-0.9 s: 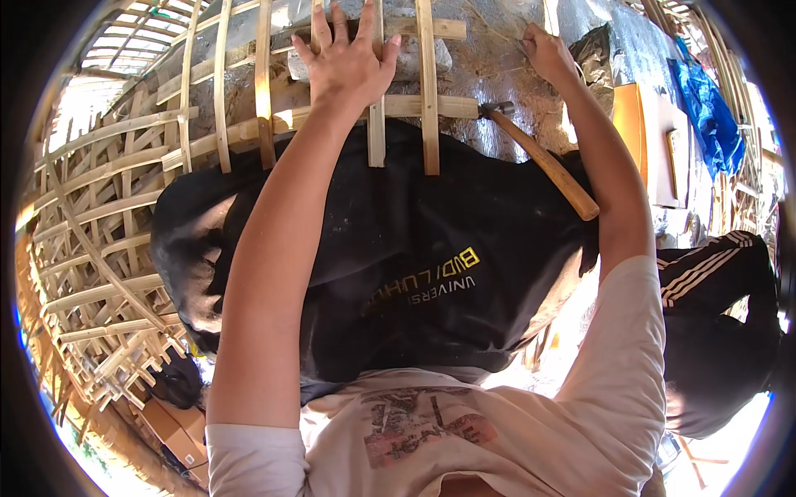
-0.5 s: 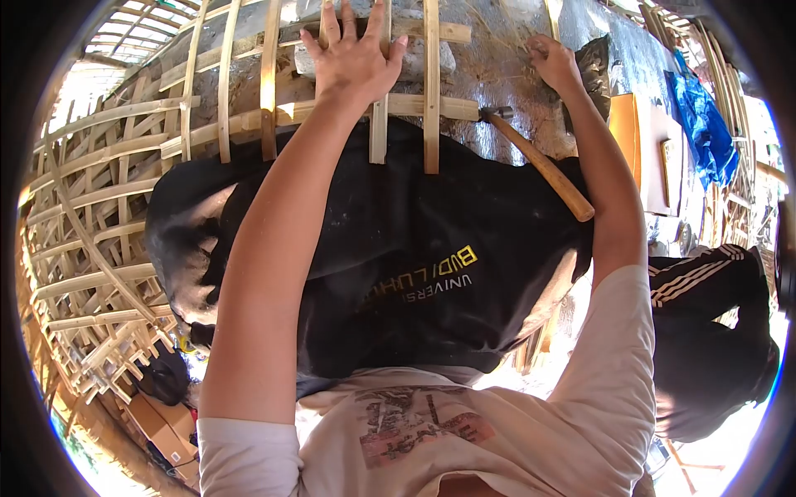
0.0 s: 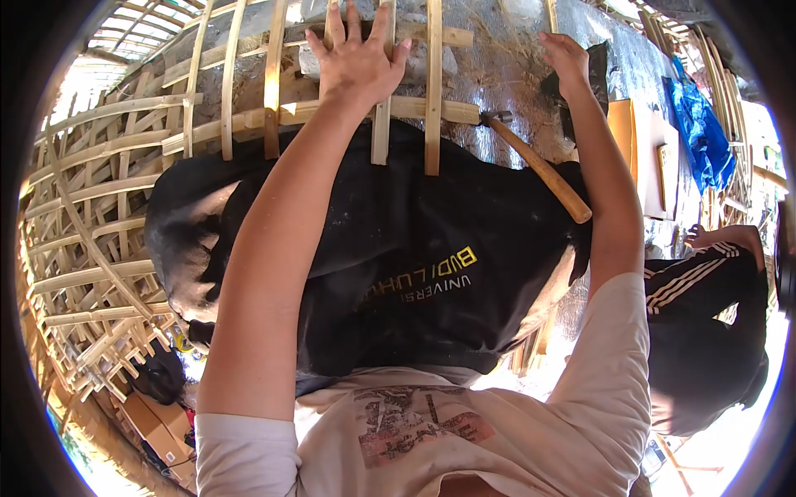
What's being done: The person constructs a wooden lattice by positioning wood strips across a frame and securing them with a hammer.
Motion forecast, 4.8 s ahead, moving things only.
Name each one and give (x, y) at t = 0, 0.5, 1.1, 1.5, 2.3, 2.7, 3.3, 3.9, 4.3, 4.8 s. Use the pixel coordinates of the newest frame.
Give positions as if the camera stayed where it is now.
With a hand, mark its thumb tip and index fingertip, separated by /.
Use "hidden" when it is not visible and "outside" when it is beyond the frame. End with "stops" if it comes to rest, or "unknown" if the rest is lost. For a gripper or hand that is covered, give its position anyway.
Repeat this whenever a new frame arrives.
small metal nail: hidden hidden (521, 38) (475, 16) (437, 21) stops
right hand: (539, 35)/(542, 36) (536, 36)/(542, 37) (522, 35)/(522, 34) (478, 19)/(476, 11) (440, 22)/(442, 19) (441, 24)/(444, 22) stops

